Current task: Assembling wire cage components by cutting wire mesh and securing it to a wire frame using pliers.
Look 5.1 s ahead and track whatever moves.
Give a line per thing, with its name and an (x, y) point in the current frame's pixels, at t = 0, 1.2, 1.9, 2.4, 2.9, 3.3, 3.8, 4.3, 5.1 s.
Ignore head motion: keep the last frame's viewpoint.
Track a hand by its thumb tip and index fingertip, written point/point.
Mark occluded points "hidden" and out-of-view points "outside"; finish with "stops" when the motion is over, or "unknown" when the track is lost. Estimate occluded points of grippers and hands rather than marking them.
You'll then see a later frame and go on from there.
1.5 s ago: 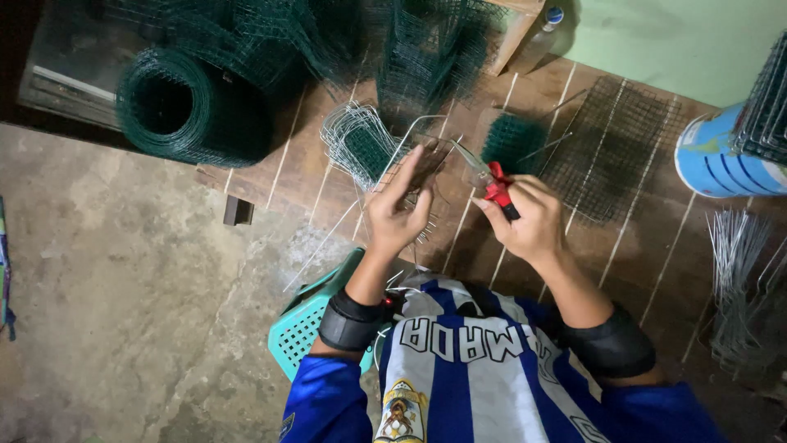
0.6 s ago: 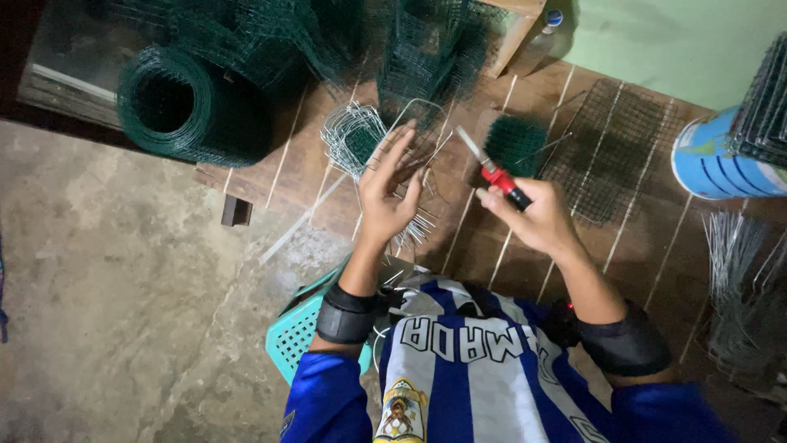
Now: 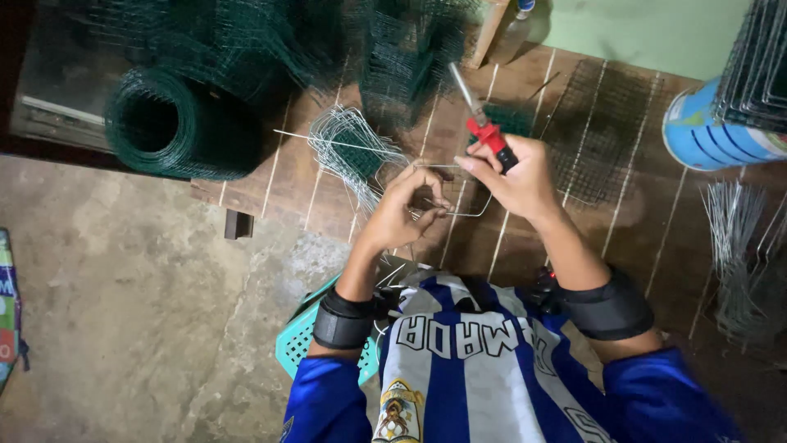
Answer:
red-handled needle-nose pliers: (482, 126) (534, 87) (516, 95) (479, 149) (482, 155) (489, 167) (489, 169) (488, 175) (496, 176)
bent wire frame with mesh piece: (424, 185) (434, 149) (407, 129) (393, 117) (400, 121) (432, 157) (404, 139) (399, 153) (399, 160)
left hand: (438, 210)/(434, 195) (412, 187)/(426, 149) (425, 167)/(404, 121) (398, 151)/(377, 109) (407, 156)/(390, 114) (424, 168)/(423, 137) (409, 173)/(401, 125) (407, 189)/(417, 141) (414, 188)/(419, 153)
right hand: (465, 160)/(486, 161) (490, 119)/(515, 137) (470, 127)/(497, 146) (481, 172)/(478, 172) (476, 183)/(485, 166) (483, 188)/(496, 184) (481, 198)/(492, 176) (483, 205)/(504, 180) (495, 198)/(512, 180)

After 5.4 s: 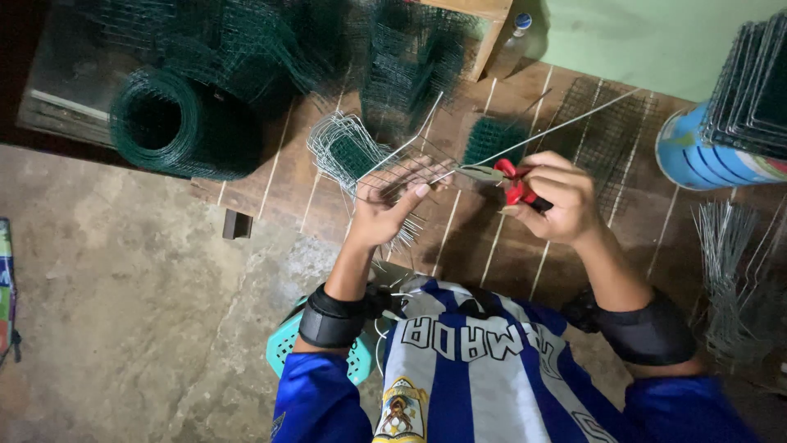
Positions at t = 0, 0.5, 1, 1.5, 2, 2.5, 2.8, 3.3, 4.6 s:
red-handled needle-nose pliers: (508, 182) (512, 185) (498, 188) (500, 184) (502, 177) (524, 160) (519, 175) (506, 197) (503, 201)
bent wire frame with mesh piece: (416, 166) (440, 174) (435, 167) (443, 166) (450, 148) (453, 123) (446, 111) (450, 116) (460, 118)
left hand: (426, 190)/(432, 165) (429, 190)/(444, 162) (441, 184)/(444, 165) (449, 186)/(449, 162) (447, 180)/(442, 146) (427, 161)/(428, 134) (437, 164)/(420, 117) (445, 167)/(423, 119) (442, 169)/(425, 120)
right hand: (502, 204)/(521, 191) (505, 205)/(515, 191) (511, 204)/(497, 216) (515, 202)/(497, 212) (519, 191)/(509, 218) (519, 179)/(511, 186) (516, 198)/(516, 198) (497, 220)/(505, 209) (495, 220)/(503, 214)

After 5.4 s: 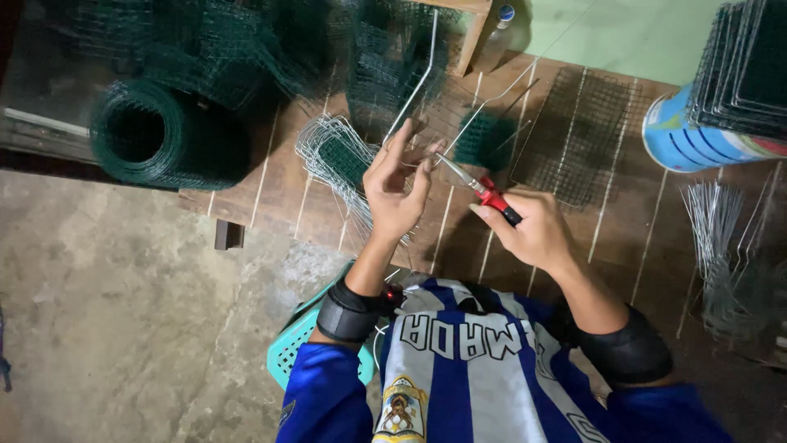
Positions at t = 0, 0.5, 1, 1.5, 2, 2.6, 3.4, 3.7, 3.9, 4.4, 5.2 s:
red-handled needle-nose pliers: (484, 192) (484, 195) (485, 188) (485, 191) (487, 192) (487, 191) (491, 192) (492, 193) (493, 196) (496, 197) (501, 204)
bent wire frame with mesh piece: (440, 113) (445, 130) (451, 126) (461, 135) (451, 124) (452, 123) (458, 127) (461, 128) (468, 133) (475, 141) (489, 160)
left hand: (425, 163)/(409, 119) (423, 178)/(427, 141) (426, 177)/(408, 118) (432, 187)/(420, 122) (430, 178)/(407, 122) (431, 177)/(409, 122) (430, 179)/(414, 127) (434, 178)/(421, 130) (437, 178)/(425, 138) (438, 184)/(430, 122) (450, 200)/(467, 138)
right hand: (479, 209)/(485, 206) (478, 212)/(493, 219) (472, 216)/(486, 195) (467, 215)/(492, 197) (470, 216)/(487, 196) (473, 212)/(491, 197) (477, 214)/(494, 200) (478, 216)/(494, 200) (478, 218)/(494, 204) (483, 222)/(505, 206) (475, 224)/(507, 200)

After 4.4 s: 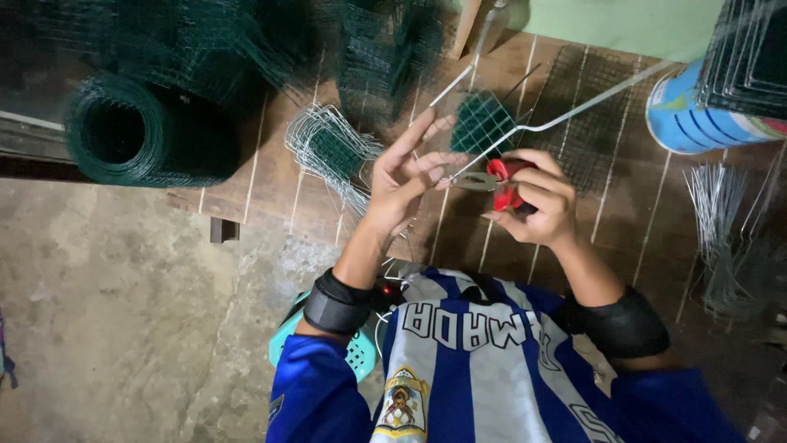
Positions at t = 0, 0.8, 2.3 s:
red-handled needle-nose pliers: (498, 185) (503, 191) (547, 158)
bent wire frame with mesh piece: (475, 127) (490, 147) (441, 113)
left hand: (437, 173)/(427, 109) (451, 190)/(466, 124) (421, 161)/(387, 106)
right hand: (485, 211)/(507, 193) (476, 213)/(509, 187) (526, 178)/(538, 178)

